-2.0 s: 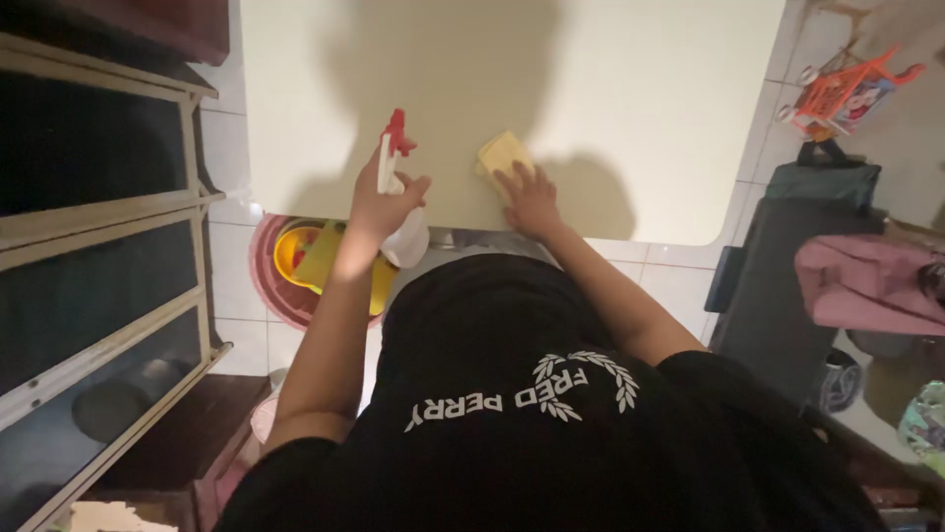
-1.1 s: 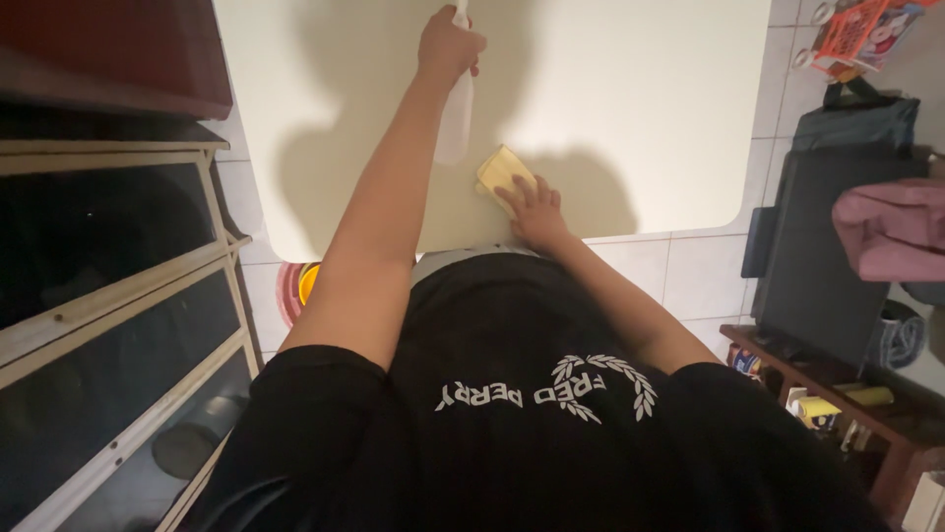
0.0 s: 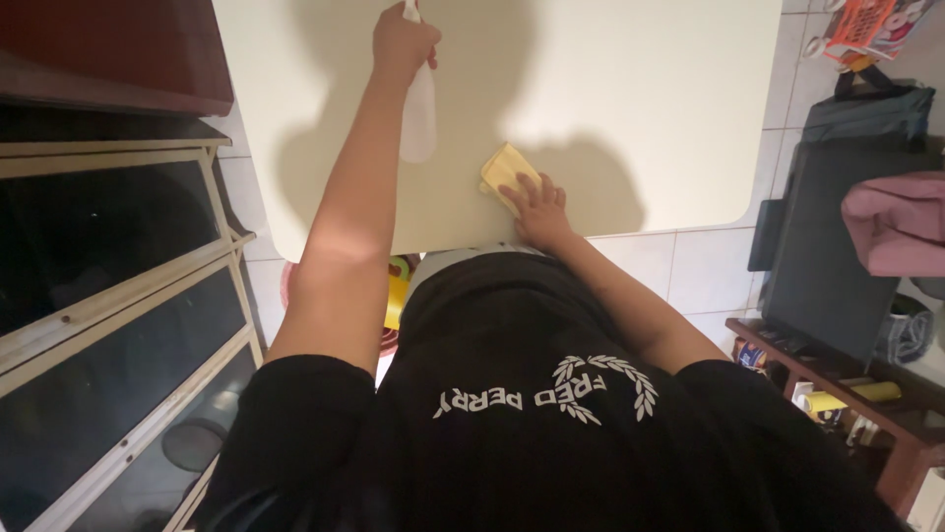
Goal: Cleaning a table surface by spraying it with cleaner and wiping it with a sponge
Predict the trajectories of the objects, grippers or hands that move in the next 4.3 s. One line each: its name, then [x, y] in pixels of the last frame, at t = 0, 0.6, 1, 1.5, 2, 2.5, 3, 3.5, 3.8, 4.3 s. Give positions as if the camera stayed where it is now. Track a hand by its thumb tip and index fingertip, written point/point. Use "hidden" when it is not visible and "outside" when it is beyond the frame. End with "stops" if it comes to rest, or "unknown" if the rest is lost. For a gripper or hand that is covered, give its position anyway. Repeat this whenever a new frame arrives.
white spray bottle with red nozzle: [418, 81] [423, 92] [415, 112] [417, 147] [413, 146] [415, 147] [412, 151] stops
folded yellow sponge cloth: [511, 174] [497, 177] [487, 45] outside outside [477, 84] outside outside outside [476, 120]
left hand: [421, 44]/[424, 35] [444, 62]/[431, 31] [438, 97]/[424, 74] [441, 133]/[416, 88] [439, 128]/[411, 83] [443, 125]/[423, 101] [439, 135]/[414, 93] [441, 136]/[412, 91] [440, 138]/[410, 93] [432, 135]/[409, 99]
right hand: [520, 221]/[502, 187] [518, 215]/[493, 182] [503, 94]/[489, 43] outside outside [497, 109]/[458, 88] [492, 5]/outside unknown

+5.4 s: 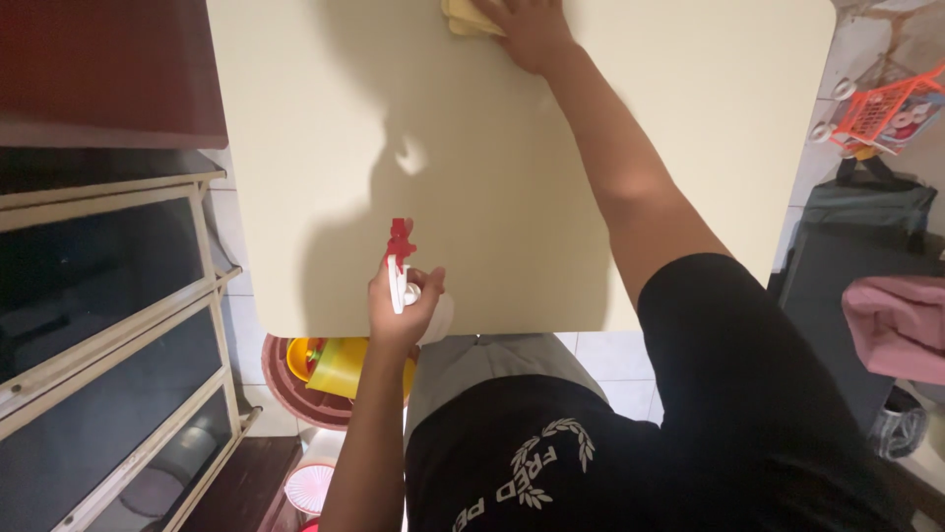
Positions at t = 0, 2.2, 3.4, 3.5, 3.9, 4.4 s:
folded yellow sponge cloth: hidden [465, 16] hidden hidden [469, 45] [474, 110]

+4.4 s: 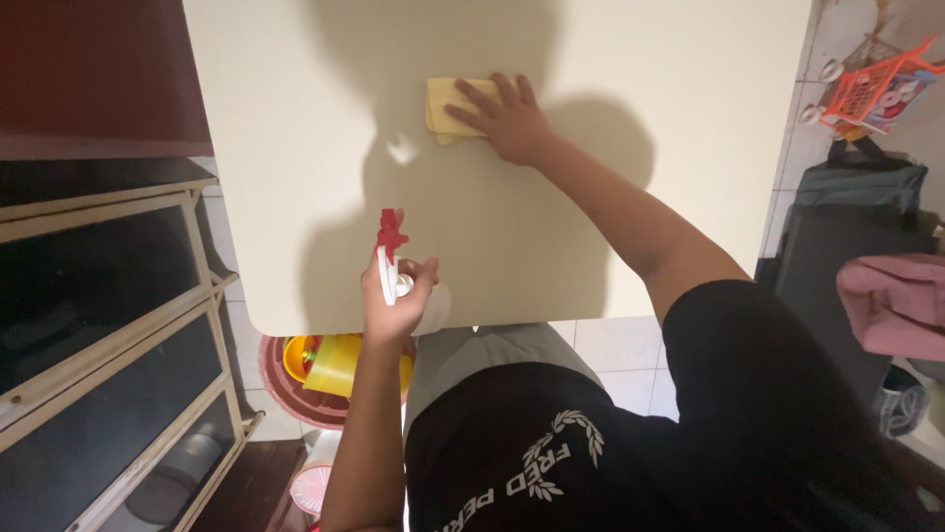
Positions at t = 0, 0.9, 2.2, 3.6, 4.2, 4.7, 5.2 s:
folded yellow sponge cloth: [462, 108] [452, 28] [460, 66] [457, 100] [451, 61] [450, 106] [457, 136]
right hand: [496, 124]/[450, 108] [486, 40]/[447, 15] [496, 83]/[449, 66] [489, 116]/[448, 102] [473, 76]/[444, 50] [477, 126]/[440, 107] [485, 151]/[447, 138]

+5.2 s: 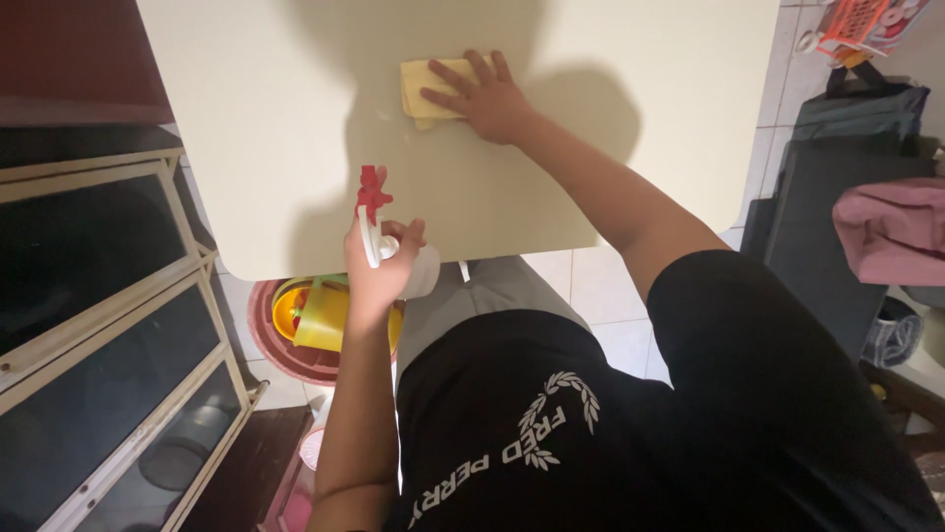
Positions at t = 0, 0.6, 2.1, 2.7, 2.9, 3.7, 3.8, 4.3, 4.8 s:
folded yellow sponge cloth: [437, 90] [428, 28] [440, 99] [433, 83] [438, 113] [446, 152] [442, 136] [435, 99] [448, 198]
left hand: [416, 224]/[382, 173] [419, 222]/[385, 171] [409, 226]/[373, 178] [419, 224]/[383, 176] [419, 226]/[381, 176] [410, 231]/[392, 203] [409, 232]/[394, 210] [409, 233]/[373, 186] [413, 231]/[408, 226]
right hand: [468, 105]/[426, 92] [454, 54]/[414, 29] [473, 115]/[428, 100] [470, 101]/[420, 83] [470, 129]/[426, 116] [473, 171]/[434, 155] [474, 146]/[430, 137] [471, 120]/[423, 103] [468, 215]/[438, 201]

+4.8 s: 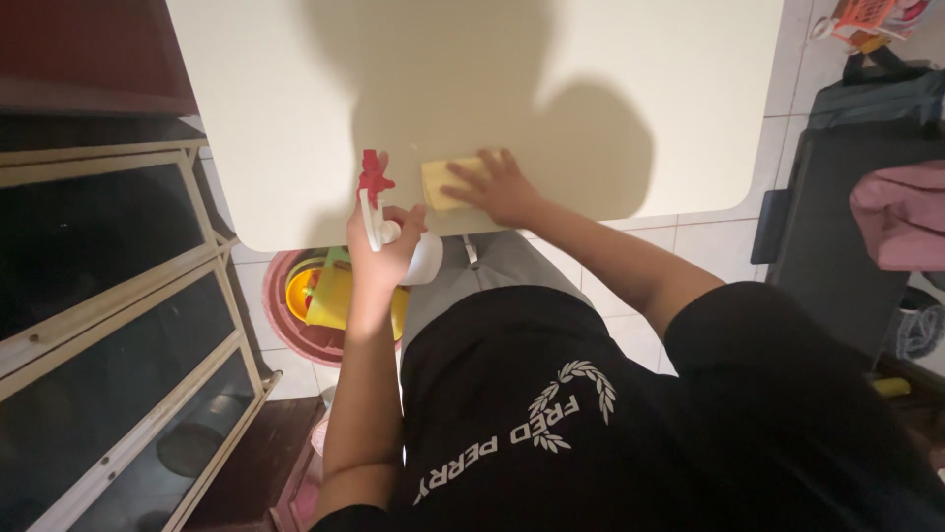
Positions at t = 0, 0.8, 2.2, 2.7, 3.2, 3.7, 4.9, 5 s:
white spray bottle with red nozzle: [388, 228] [386, 232] [380, 239] [383, 246] [381, 253] [375, 244] [400, 234] [400, 233]
folded yellow sponge cloth: [456, 183] [457, 131] [464, 159] [467, 187] [467, 210] [463, 139] [463, 189] [462, 188]
left hand: [420, 208]/[415, 203] [416, 213]/[408, 198] [404, 218]/[366, 168] [408, 224]/[367, 171] [405, 231]/[367, 179] [398, 226]/[362, 174] [424, 245]/[414, 226] [423, 246]/[416, 230]
right hand: [475, 201]/[446, 186] [481, 158]/[446, 136] [483, 187]/[452, 164] [484, 211]/[456, 190] [489, 227]/[457, 215] [483, 169]/[454, 139] [478, 217]/[453, 193] [477, 217]/[452, 192]

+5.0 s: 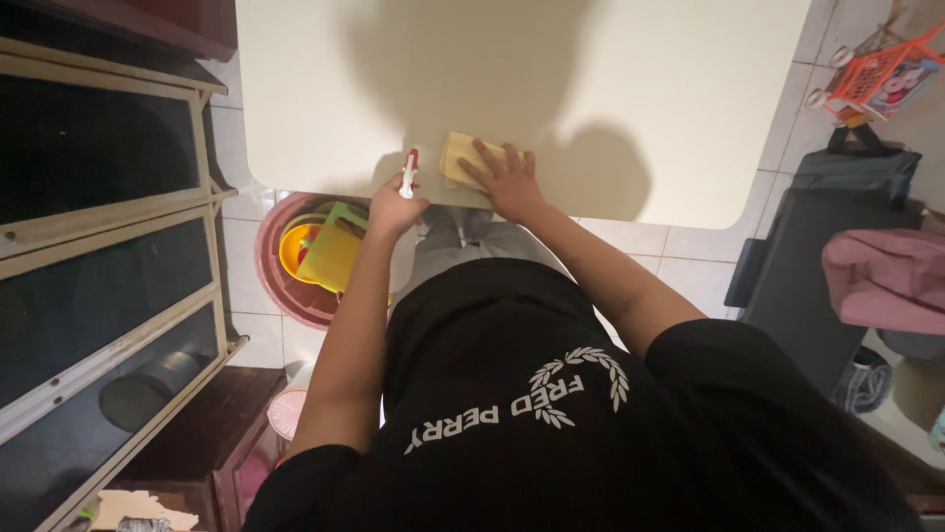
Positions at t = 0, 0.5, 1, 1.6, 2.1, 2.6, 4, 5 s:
white spray bottle with red nozzle: [406, 191] [403, 190] [390, 205] [382, 205] [383, 203] [374, 202] stops
folded yellow sponge cloth: [471, 160] [469, 160] [432, 192] [441, 58] [430, 116] [426, 175] [429, 180] outside
left hand: [427, 206]/[421, 191] [427, 205]/[413, 181] [419, 202]/[403, 184] [399, 200]/[391, 178] [402, 196]/[393, 184] [399, 190]/[384, 177] [398, 192]/[383, 176] [393, 187]/[371, 154]
right hand: [481, 190]/[462, 161] [480, 190]/[460, 161] [448, 203]/[421, 197] [457, 90]/[435, 54] [447, 149]/[423, 119] [451, 193]/[420, 188] [451, 196]/[425, 191] [469, 39]/[444, 13]

